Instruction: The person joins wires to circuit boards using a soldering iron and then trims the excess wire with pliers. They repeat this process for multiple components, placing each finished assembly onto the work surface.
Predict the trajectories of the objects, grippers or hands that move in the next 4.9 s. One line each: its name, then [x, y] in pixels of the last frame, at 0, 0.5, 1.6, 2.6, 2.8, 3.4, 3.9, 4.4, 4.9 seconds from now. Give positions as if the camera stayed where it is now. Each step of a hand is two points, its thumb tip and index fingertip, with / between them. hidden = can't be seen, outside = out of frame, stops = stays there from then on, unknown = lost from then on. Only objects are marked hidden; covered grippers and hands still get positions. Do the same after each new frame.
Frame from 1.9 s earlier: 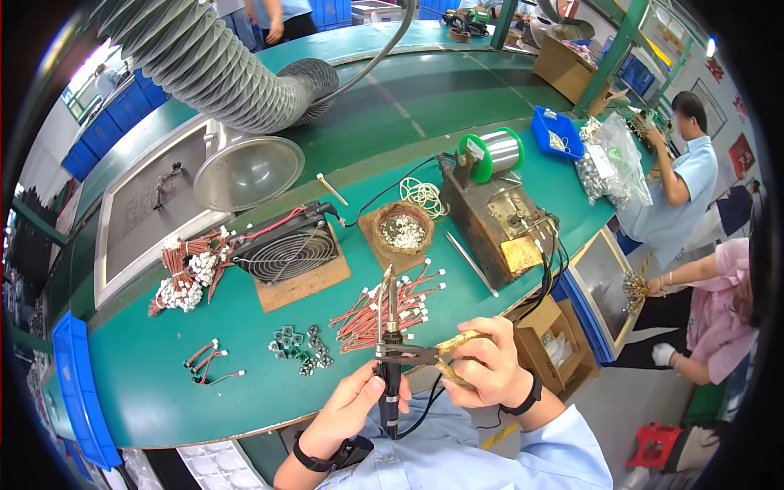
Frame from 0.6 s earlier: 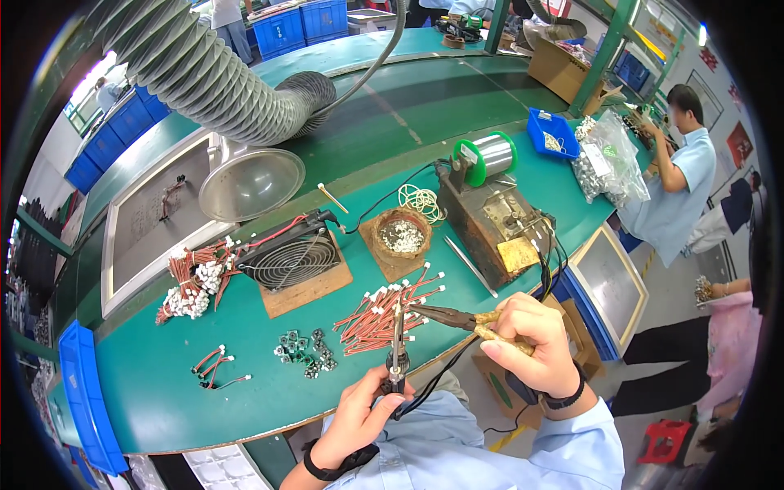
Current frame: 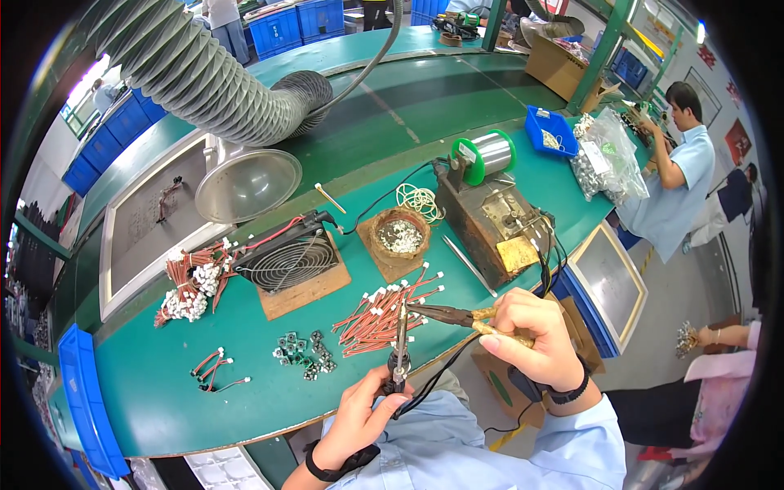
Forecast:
black soldering iron: [399, 364] [399, 367] [383, 358] [399, 369] [401, 368] [374, 354] [373, 345] [462, 286] [418, 320]
yellow-handled pliers: [473, 320] [473, 321] [482, 322] [445, 349] [446, 348] [467, 292] [458, 273] stops
left hand: [405, 395]/[400, 374] [409, 396]/[401, 378] [395, 382]/[401, 371] [403, 396]/[412, 385] [402, 394]/[411, 384] [384, 387]/[392, 358] [405, 377]/[401, 342] [357, 385]/[354, 369] [360, 354]/[358, 341]
right hand: [483, 342]/[510, 342] [483, 343]/[510, 343] [495, 350]/[514, 347] [462, 369]/[485, 362] [463, 369]/[483, 363] [466, 326]/[481, 326] [431, 461]/[418, 431] [448, 311]/[463, 275] [401, 347]/[403, 339]

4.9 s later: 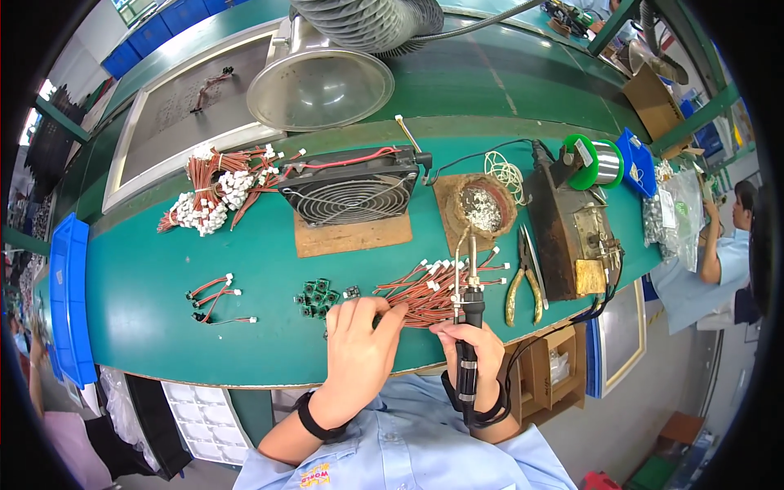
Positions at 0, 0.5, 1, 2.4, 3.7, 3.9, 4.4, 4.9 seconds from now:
black soldering iron: [472, 309] [480, 316] [452, 344] [467, 322] [455, 326] [436, 326] [406, 336] [398, 338]
red and black wire with white connector: hidden [423, 342] [413, 370] hidden [402, 377] [392, 380] [377, 396] [370, 399]
small green circuit board: hidden hidden hidden [337, 344] [366, 376] [367, 385] [362, 394] [358, 394]
left hand: [395, 325]/[399, 311] [389, 348]/[399, 340] [400, 380]/[402, 374] [327, 357]/[333, 345] [367, 387]/[375, 356] [363, 387]/[373, 362] [349, 390]/[363, 370] [343, 390]/[361, 374]
right hand: [442, 331]/[451, 325] [444, 340]/[461, 337] [418, 379]/[428, 372] [434, 358]/[458, 348] [411, 371]/[443, 365] [395, 386]/[429, 368] [372, 394]/[396, 385] [366, 400]/[388, 391]

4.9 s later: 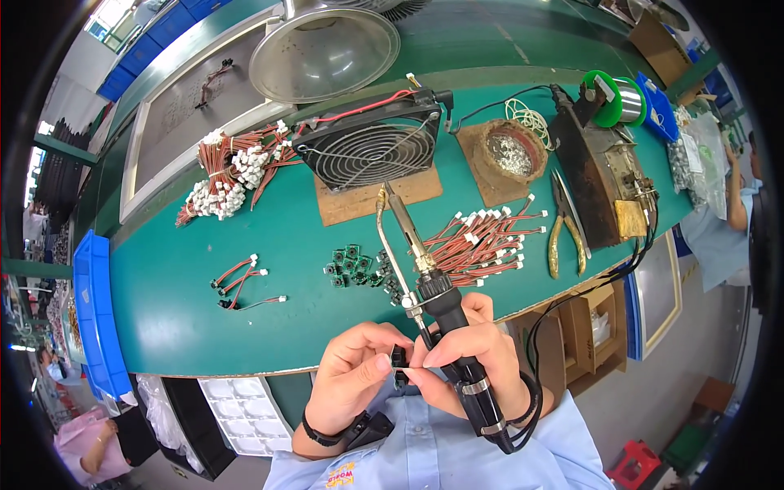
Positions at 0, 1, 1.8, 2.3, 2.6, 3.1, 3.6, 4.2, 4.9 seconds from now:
black soldering iron: [439, 295] [435, 297] [468, 285] [494, 341] [469, 366] stops
red and black wire with white connector: [413, 367] [418, 370] [430, 350] [406, 288] [404, 283] stops
small green circuit board: [399, 365] [401, 371] [408, 360] [381, 314] stops
left hand: [382, 362]/[401, 342] [385, 369]/[398, 349] [398, 353]/[393, 342] [377, 315]/[363, 308] stops
right hand: [409, 370]/[433, 356] [415, 368]/[432, 353] [430, 357]/[449, 333] [480, 404]/[514, 342] [463, 403]/[474, 373] [464, 401]/[472, 371] [465, 402]/[474, 372] stops

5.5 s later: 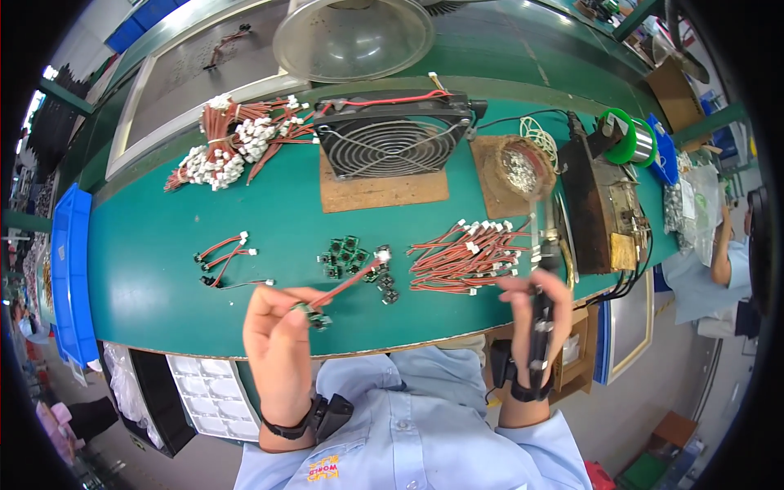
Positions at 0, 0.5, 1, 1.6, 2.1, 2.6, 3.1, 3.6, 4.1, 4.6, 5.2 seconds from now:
black soldering iron: [548, 267] [504, 260] [516, 294] [462, 320] [475, 314] [515, 283] [482, 299] [460, 312] [461, 311] [458, 309] [452, 305]
red and black wire with white connector: [349, 282] [350, 287] [375, 305] [408, 327] [434, 336] [449, 323] [432, 336] [425, 347] stops
small green circuit board: [311, 316] [319, 325] [420, 358] hidden hidden [411, 354] [403, 348] [394, 354] stops
red and black wire with white connector: [441, 290] [445, 290] [454, 342] [431, 347] [433, 356] [458, 345] [421, 364] [400, 378] stops
left hand: [305, 314]/[297, 312] [309, 321]/[297, 319] [409, 347]/[415, 339] [416, 363]/[418, 354] [413, 368]/[421, 359] [412, 358]/[412, 338] [389, 345]/[403, 321] [376, 342]/[403, 328] [377, 342]/[402, 326] [379, 346]/[399, 326] [379, 350]/[398, 329]
right hand: [510, 289]/[529, 268] [487, 294]/[488, 279] [463, 340]/[502, 331] [450, 367]/[441, 352] [447, 371]/[451, 358] [459, 350]/[513, 318] [430, 363]/[475, 346] [400, 380]/[439, 372] [402, 381]/[441, 370] [409, 377]/[449, 364] [414, 372]/[452, 357]

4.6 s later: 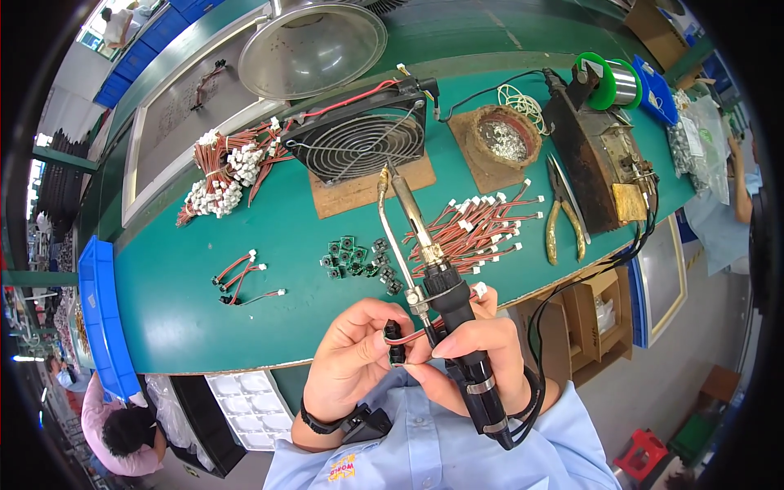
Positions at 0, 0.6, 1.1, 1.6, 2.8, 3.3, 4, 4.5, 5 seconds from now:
black soldering iron: [446, 289] [439, 286] [432, 285] [466, 258] [464, 353] [466, 352] [466, 357] [504, 336] [495, 343]
red and black wire with white connector: [424, 331] [419, 332] [415, 336] [425, 309] [397, 273] [398, 273] [398, 273] [397, 271] [391, 268]
small green circuit board: [394, 342] [394, 341] [394, 342] [392, 338] [353, 298] [353, 297] [352, 297] [346, 298] [337, 296]
red and black wire with white connector: [405, 364] [407, 361] [408, 359] [423, 330] [362, 260] [362, 260] [362, 260] [358, 260] [353, 258]
left hand: [377, 336]/[396, 315] [377, 340]/[394, 317] [379, 346]/[388, 317] [385, 336]/[384, 322] [356, 302]/[342, 296] unknown
right hand: [410, 363]/[436, 345] [415, 358]/[439, 338] [411, 360]/[439, 336] [434, 345]/[463, 293] [460, 400]/[471, 361] [462, 395]/[470, 362] [461, 397]/[468, 367] [497, 370]/[523, 319] [486, 375]/[509, 337]

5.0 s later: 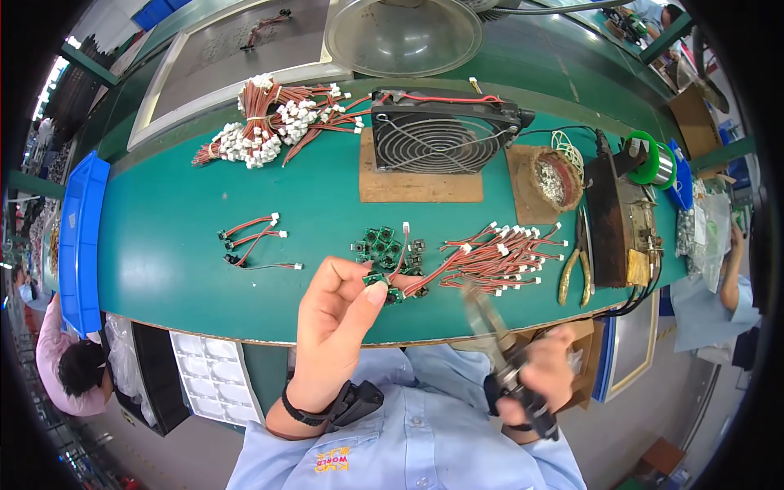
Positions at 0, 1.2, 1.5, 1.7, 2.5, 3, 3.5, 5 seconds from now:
black soldering iron: [510, 363] [497, 365] [545, 321] [564, 288] [569, 260] [497, 311] [512, 305] [507, 298]
red and black wire with white connector: [437, 272] [439, 275] [432, 293] [338, 301] [292, 274] stops
small green circuit board: [382, 287] [386, 290] [375, 297] [289, 303] [264, 271] stops
red and black wire with white connector: [403, 252] [404, 254] [404, 268] [315, 280] [289, 263] stops
red and black wire with white connector: hidden hidden hidden hidden hidden [460, 349] [478, 337] [458, 355]
left hand: [377, 285]/[376, 283] [383, 291]/[374, 287] [364, 294]/[363, 288] [283, 297]/[283, 291] [334, 307]/[326, 283] [448, 356]/[452, 345] [435, 326]/[433, 313] [425, 352]/[439, 338]
right hand: [492, 390]/[526, 358] [469, 403]/[494, 380] [512, 356]/[550, 330] [527, 310]/[558, 287] [519, 285]/[538, 275] [471, 354]/[485, 340] [474, 345]/[499, 329] [454, 356]/[500, 336]

